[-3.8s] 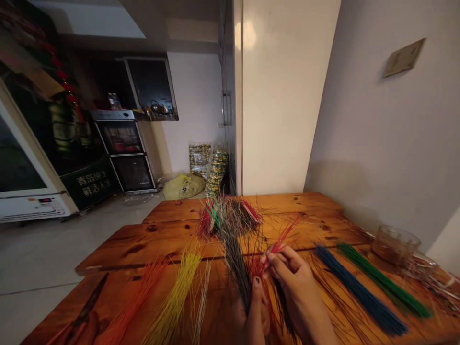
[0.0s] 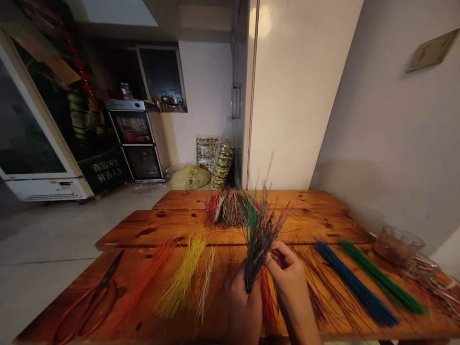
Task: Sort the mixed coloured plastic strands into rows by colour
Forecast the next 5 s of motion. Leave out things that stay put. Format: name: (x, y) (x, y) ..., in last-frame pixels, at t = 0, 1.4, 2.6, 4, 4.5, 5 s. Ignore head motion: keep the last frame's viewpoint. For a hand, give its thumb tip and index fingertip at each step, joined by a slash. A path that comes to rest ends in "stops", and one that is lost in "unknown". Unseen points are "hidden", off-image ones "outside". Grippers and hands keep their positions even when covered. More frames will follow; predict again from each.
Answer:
bundle of mostly grey plastic strands: (254, 264) (241, 262) (244, 254) (251, 262) (247, 261) (235, 258)
small bunch of red plastic strands: (273, 240) (279, 246) (269, 239) (288, 237) (299, 242) (310, 244)
left hand: (259, 270)/(262, 265) (256, 272)/(252, 299) (261, 261)/(261, 283) (265, 263)/(266, 284) (263, 262)/(265, 283) (248, 259)/(249, 277)
right hand: (259, 251)/(264, 255) (267, 259)/(266, 260) (268, 246)/(266, 250) (290, 239)/(289, 241) (305, 241)/(305, 241) (321, 243)/(321, 243)

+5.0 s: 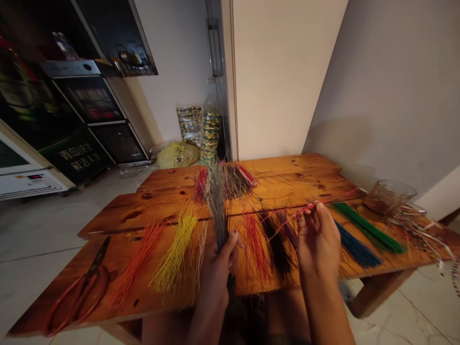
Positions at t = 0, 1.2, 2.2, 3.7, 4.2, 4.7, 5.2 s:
bundle of mostly grey plastic strands: (222, 233) (190, 240) (175, 250) (231, 237) (232, 240) (226, 243) (212, 238)
small bunch of red plastic strands: (305, 208) (290, 222) (256, 234) hidden hidden hidden hidden
black plastic strand: hidden hidden hidden (254, 223) (263, 216) (277, 214) (262, 234)
left hand: (237, 233)/(240, 249) (213, 232)/(219, 250) (202, 246)/(208, 269) (245, 240)/(253, 257) (246, 240)/(255, 259) (241, 240)/(248, 258) (228, 236)/(235, 250)
right hand: (319, 206)/(318, 206) (300, 208)/(299, 209) (254, 212)/(259, 219) (255, 223)/(253, 229) (263, 220)/(262, 225) (290, 208)/(287, 213) (254, 230)/(259, 235)

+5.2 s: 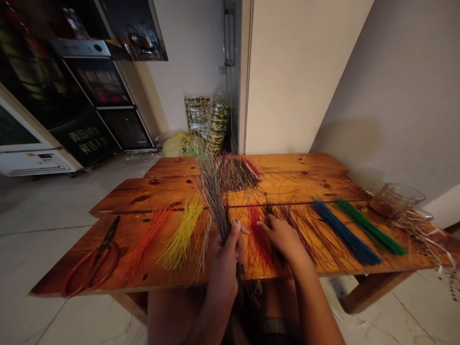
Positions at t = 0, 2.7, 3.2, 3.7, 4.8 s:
bundle of mostly grey plastic strands: (223, 222) hidden hidden hidden (205, 251)

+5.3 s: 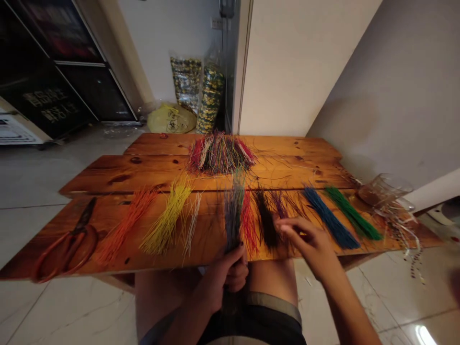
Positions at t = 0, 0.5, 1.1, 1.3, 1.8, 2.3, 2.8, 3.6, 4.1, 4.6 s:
bundle of mostly grey plastic strands: (233, 235) (253, 244) (247, 243) (244, 244) (243, 247) (237, 243) (231, 241) (238, 241) (238, 240) (234, 241)
dark purple plastic strand: hidden hidden hidden hidden hidden hidden (266, 217) (264, 202) (260, 202) (310, 195)
left hand: (246, 249)/(241, 265) (269, 256)/(262, 272) (261, 251)/(263, 274) (258, 250)/(262, 272) (257, 254)/(263, 270) (249, 249)/(257, 266) (245, 246)/(246, 262) (251, 251)/(252, 261) (252, 251)/(251, 264) (249, 245)/(248, 258)
right hand: (286, 227)/(280, 224) (266, 235)/(266, 240) (264, 237)/(263, 240) (262, 239)/(261, 243) (264, 233)/(260, 233) (255, 236)/(256, 241) (271, 234)/(266, 237) (248, 234)/(247, 234) (247, 233)/(247, 235) (282, 212)/(281, 215)

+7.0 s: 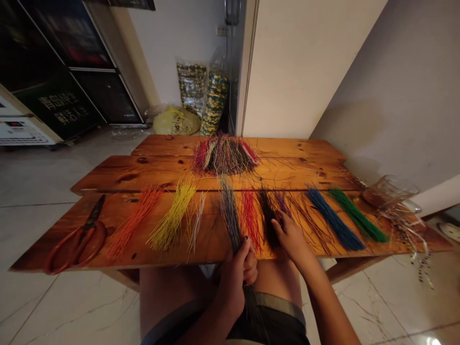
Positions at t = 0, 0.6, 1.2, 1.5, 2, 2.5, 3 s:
bundle of mostly grey plastic strands: (235, 236) (241, 239) (240, 242) (240, 243) (241, 244) (241, 244) (237, 243)
left hand: (245, 244)/(253, 254) (255, 249)/(256, 265) (251, 254)/(260, 267) (256, 251)/(261, 268) (258, 249)/(258, 265) (258, 249)/(259, 265) (252, 246)/(256, 263)
right hand: (274, 220)/(274, 210) (247, 235)/(250, 237) (255, 237)/(253, 243) (256, 239)/(255, 245) (249, 240)/(249, 235) (251, 232)/(256, 239) (255, 234)/(255, 240)

